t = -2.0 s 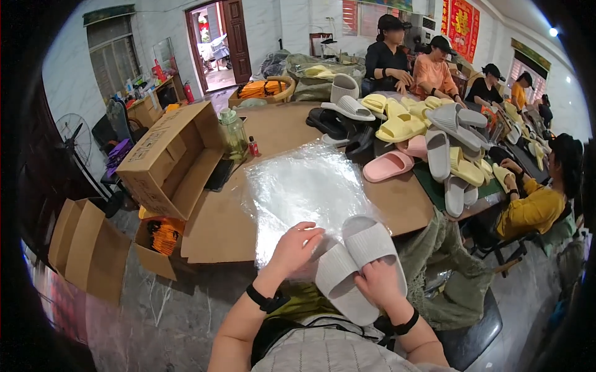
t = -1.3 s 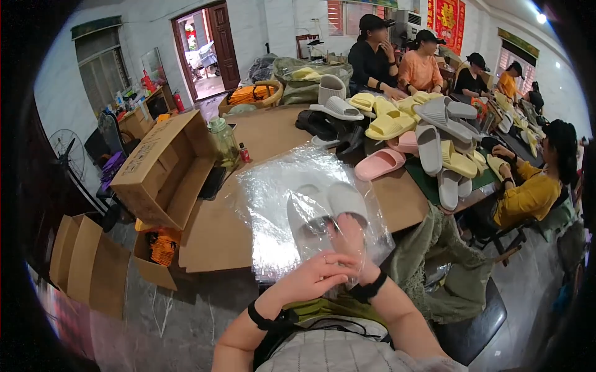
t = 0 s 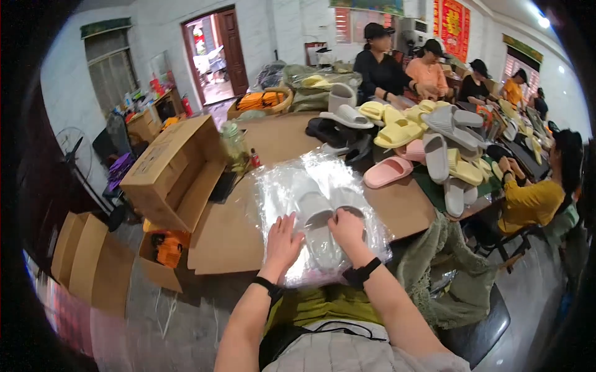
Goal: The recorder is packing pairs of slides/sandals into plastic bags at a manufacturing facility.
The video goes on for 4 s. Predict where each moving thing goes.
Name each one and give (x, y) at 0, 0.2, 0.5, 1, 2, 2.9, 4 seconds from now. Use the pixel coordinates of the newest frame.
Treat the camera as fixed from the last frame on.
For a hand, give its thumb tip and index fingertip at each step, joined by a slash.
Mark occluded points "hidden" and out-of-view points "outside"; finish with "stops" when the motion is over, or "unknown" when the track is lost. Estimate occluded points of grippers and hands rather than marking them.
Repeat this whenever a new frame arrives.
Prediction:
pair of light gray slides: (332, 221) (349, 237) (441, 252) hidden hidden hidden hidden
clear plastic bag: (326, 219) (346, 233) (441, 254) hidden hidden hidden hidden
pair of pink slides: (394, 167) (394, 167) (394, 167) (394, 167) (399, 170) (327, 231) (333, 211)
right hand: (330, 219)/(340, 219) (350, 235)/(357, 236) (451, 254)/(451, 258) (419, 280)/(421, 280) (382, 179)/(397, 174) (338, 238)/(328, 228) (342, 216)/(347, 212)

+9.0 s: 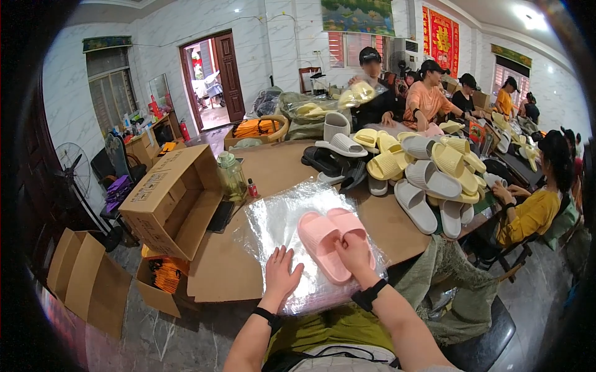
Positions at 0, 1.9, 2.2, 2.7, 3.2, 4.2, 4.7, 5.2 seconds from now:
pair of pink slides: (334, 242) (358, 230) (298, 250) (318, 254) (369, 248) (342, 251) (364, 236) (309, 261)
right hand: (337, 241)/(345, 244) (360, 237)/(364, 242) (311, 256)/(316, 247) (317, 250)/(324, 250) (370, 243)/(378, 248) (340, 248)/(349, 252) (370, 240)/(375, 244) (309, 261)/(319, 260)

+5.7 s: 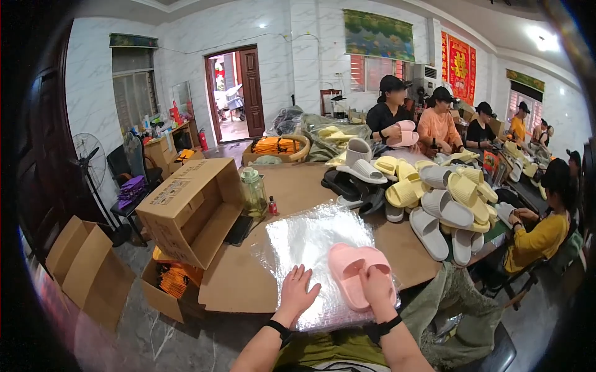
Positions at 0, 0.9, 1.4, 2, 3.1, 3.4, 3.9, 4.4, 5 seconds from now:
pair of pink slides: (360, 272) (341, 282) (384, 281) (379, 296) (376, 307) (376, 306) (381, 306) (396, 300) (374, 314)
left hand: (318, 286)/(310, 271) (313, 288)/(310, 272) (309, 292)/(310, 271) (330, 292)/(332, 285) (336, 301)/(334, 297) (333, 292)/(332, 289) (334, 287)/(335, 282) (331, 298)/(331, 291) (346, 297)/(348, 292)
right hand: (360, 272)/(368, 276) (341, 280)/(348, 285) (386, 282)/(391, 288) (391, 304)/(393, 299) (385, 314)/(388, 306) (385, 314)/(389, 309) (385, 311)/(393, 313) (403, 307)/(407, 309) (369, 313)/(378, 318)

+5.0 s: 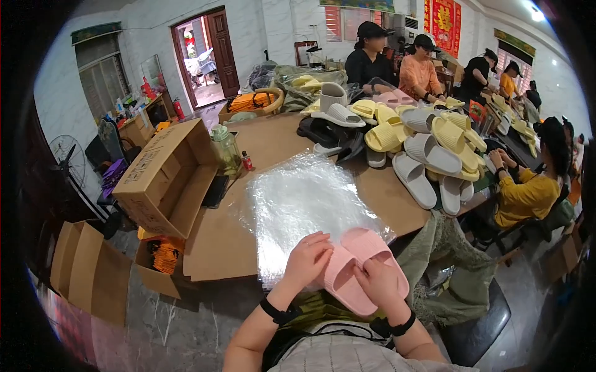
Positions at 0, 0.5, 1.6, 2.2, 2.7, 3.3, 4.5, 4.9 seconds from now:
pair of pink slides: (361, 268) (332, 212) (325, 215) (390, 255) (444, 278) (433, 280) stops
clear plastic bag: (309, 216) (326, 216) (329, 218) (390, 260) (441, 282) (433, 280) stops
pair of light gray slides: (433, 153) (433, 153) (433, 153) (433, 153) (433, 153) (433, 155) (329, 200) (327, 196)
left hand: (330, 251)/(331, 246) (341, 271)/(346, 267) (279, 235)/(272, 219) (282, 240)/(271, 224) (287, 241)/(275, 225) stops
right hand: (355, 267)/(366, 272) (326, 221)/(333, 215) (308, 207)/(312, 208) (382, 255)/(382, 252) (450, 272)/(454, 277) (450, 167)/(463, 166) (359, 221)/(358, 216) (339, 206)/(346, 184)

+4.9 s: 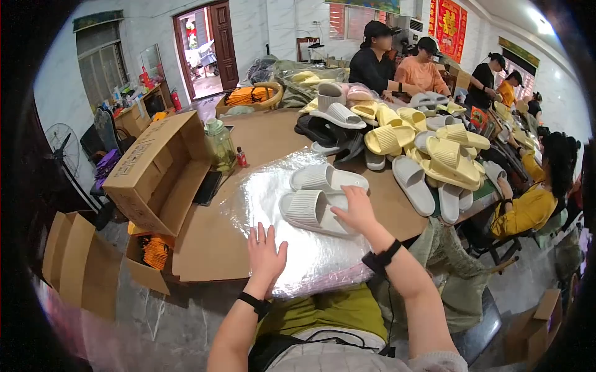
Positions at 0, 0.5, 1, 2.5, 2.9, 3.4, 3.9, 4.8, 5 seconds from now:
pair of light gray slides: (323, 198) (332, 202) (318, 237) stops
right hand: (336, 209)/(344, 187) (336, 201)/(340, 197) (314, 237)/(324, 229) stops

